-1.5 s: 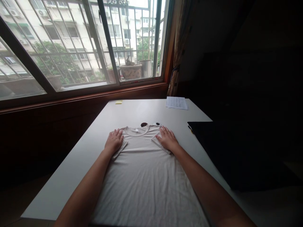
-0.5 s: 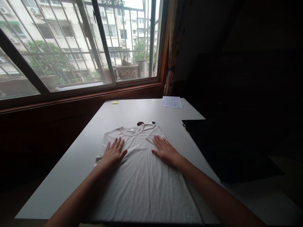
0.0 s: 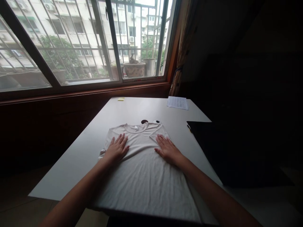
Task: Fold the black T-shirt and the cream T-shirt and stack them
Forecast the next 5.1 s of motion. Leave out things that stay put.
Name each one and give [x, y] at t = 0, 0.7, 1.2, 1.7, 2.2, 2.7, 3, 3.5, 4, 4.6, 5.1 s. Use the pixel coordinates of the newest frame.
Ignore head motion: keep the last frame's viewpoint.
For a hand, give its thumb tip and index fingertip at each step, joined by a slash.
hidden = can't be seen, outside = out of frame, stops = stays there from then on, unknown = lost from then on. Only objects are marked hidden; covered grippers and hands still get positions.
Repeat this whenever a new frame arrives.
cream T-shirt: [142, 165] [139, 165] [138, 162] [139, 161] [136, 163] [139, 165] [142, 165] [141, 163] [145, 159] [143, 157] [140, 158]
left hand: [129, 147]/[129, 138] [102, 153]/[102, 152] [100, 154]/[102, 151] [103, 155]/[107, 150] [104, 154]/[108, 147] [146, 149]/[152, 141] [158, 148]/[163, 140] [151, 138]/[155, 131] [146, 130]/[148, 124] [137, 124]/[138, 118] [112, 128]/[113, 123]
right hand: [156, 149]/[156, 138] [139, 149]/[137, 144] [113, 155]/[114, 154] [116, 158]/[116, 156] [136, 171]/[132, 159] [175, 193]/[169, 176] [182, 200]/[175, 182] [177, 193]/[169, 177] [184, 192]/[177, 178] [192, 165]/[183, 156] [178, 159]/[175, 151]

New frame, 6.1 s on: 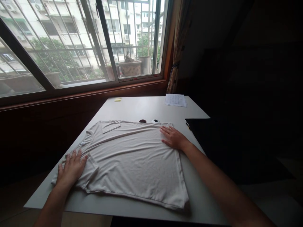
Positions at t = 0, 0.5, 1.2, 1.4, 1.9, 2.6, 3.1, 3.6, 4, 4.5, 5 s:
cream T-shirt: [128, 158] [126, 157] [128, 151] [129, 151] [129, 152] [129, 153] [130, 154] [132, 154] stops
left hand: [84, 156]/[79, 150] [88, 161]/[91, 151] [105, 169]/[107, 163] [121, 183]/[123, 179] [123, 185]/[122, 187] [120, 184]/[120, 187] [115, 188]/[115, 194] [115, 192]/[118, 194] [113, 190]/[115, 197] [112, 196]/[115, 201] [143, 190]/[143, 195]
right hand: [163, 139]/[159, 131] [163, 176]/[160, 158] [185, 159]/[184, 160] [192, 173]/[193, 164] [196, 169]/[194, 173] [195, 172]/[194, 163] [197, 179]/[195, 179] [201, 184]/[200, 187] [206, 185]/[200, 188] [213, 192]/[204, 193] [169, 192]/[169, 192]

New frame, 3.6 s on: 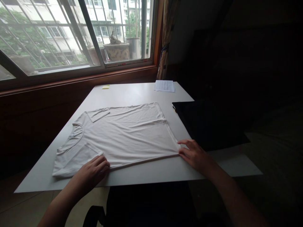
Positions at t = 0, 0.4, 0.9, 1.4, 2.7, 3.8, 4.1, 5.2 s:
left hand: [106, 168]/[109, 169] [104, 166]/[106, 172] [104, 171]/[107, 175] [132, 164]/[132, 167] [128, 165]/[132, 169] [91, 171]/[95, 174] [89, 174]/[94, 177] [114, 162]/[115, 147]
right hand: [181, 153]/[180, 155] [185, 154]/[180, 157] [189, 158]/[183, 160] [154, 162]/[155, 162] [187, 156]/[183, 159] [195, 157]/[188, 157] [197, 158]/[190, 157] [143, 151]/[141, 137]

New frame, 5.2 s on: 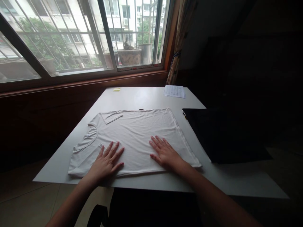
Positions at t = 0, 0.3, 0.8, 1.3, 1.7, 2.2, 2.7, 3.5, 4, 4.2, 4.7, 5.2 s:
cream T-shirt: [134, 140] [133, 141] [134, 143] [132, 145] [132, 146] [132, 146] [133, 146] [132, 146] [136, 146] [137, 144] stops
left hand: [122, 163]/[124, 148] [118, 148]/[120, 136] [111, 132]/[111, 127] [120, 115]/[119, 110] [120, 114]/[118, 110] [118, 111]/[118, 110] [120, 110]/[120, 110] [119, 109]/[117, 107] [119, 108]/[119, 106] [120, 108]/[119, 104] [115, 116]/[114, 111] [103, 125]/[102, 120]
right hand: [151, 155]/[149, 142] [151, 155]/[149, 141] [153, 153]/[152, 140] [136, 122]/[137, 116] [120, 118]/[122, 112] [121, 119]/[123, 114] [121, 119]/[123, 114] [156, 113]/[159, 109] [165, 114]/[169, 109] [165, 114]/[169, 109] [171, 115]/[174, 110] [171, 129]/[172, 122]

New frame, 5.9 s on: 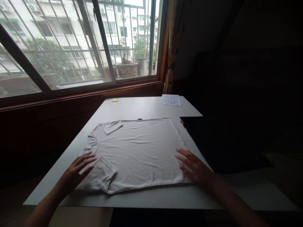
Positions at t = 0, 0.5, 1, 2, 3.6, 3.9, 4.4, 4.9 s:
cream T-shirt: [136, 153] [137, 153] [137, 154] [138, 156] [140, 158] [139, 155] stops
left hand: [92, 167]/[97, 159] [70, 196]/[86, 183] [71, 194]/[79, 185] [68, 197]/[82, 185] [61, 154]/[63, 151] [87, 139]/[87, 139] [94, 137]/[94, 135] [97, 135]/[97, 138]
right hand: [182, 167]/[175, 157] [208, 185]/[200, 181] [210, 183]/[206, 181] [213, 184]/[207, 176] [225, 148]/[226, 145] [195, 130]/[196, 127] [182, 130]/[181, 129] [121, 138]/[121, 136]

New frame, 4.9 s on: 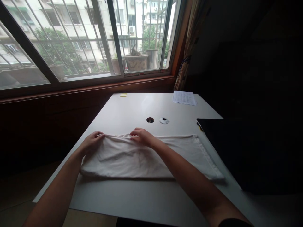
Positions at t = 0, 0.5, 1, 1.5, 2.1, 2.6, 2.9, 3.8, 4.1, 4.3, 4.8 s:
cream T-shirt: [148, 158] [146, 157] [148, 157] [152, 156] [154, 153] [151, 151] stops
left hand: [106, 135]/[105, 137] [105, 134]/[102, 138] [106, 134]/[104, 137] [119, 137]/[118, 135] [119, 133]/[118, 133] [129, 145]/[130, 135] [124, 141]/[126, 132] [109, 156]/[110, 144] [105, 160]/[107, 147] [108, 150]/[111, 143] [129, 133]/[129, 133]
right hand: [132, 139]/[130, 137] [126, 139]/[124, 138] [135, 139]/[134, 133] [192, 142]/[194, 142] [195, 133]/[193, 131] [175, 146]/[173, 137] [176, 149]/[174, 138] [162, 161]/[158, 147] [172, 166]/[167, 151] [172, 158]/[167, 149] [166, 135]/[167, 135]

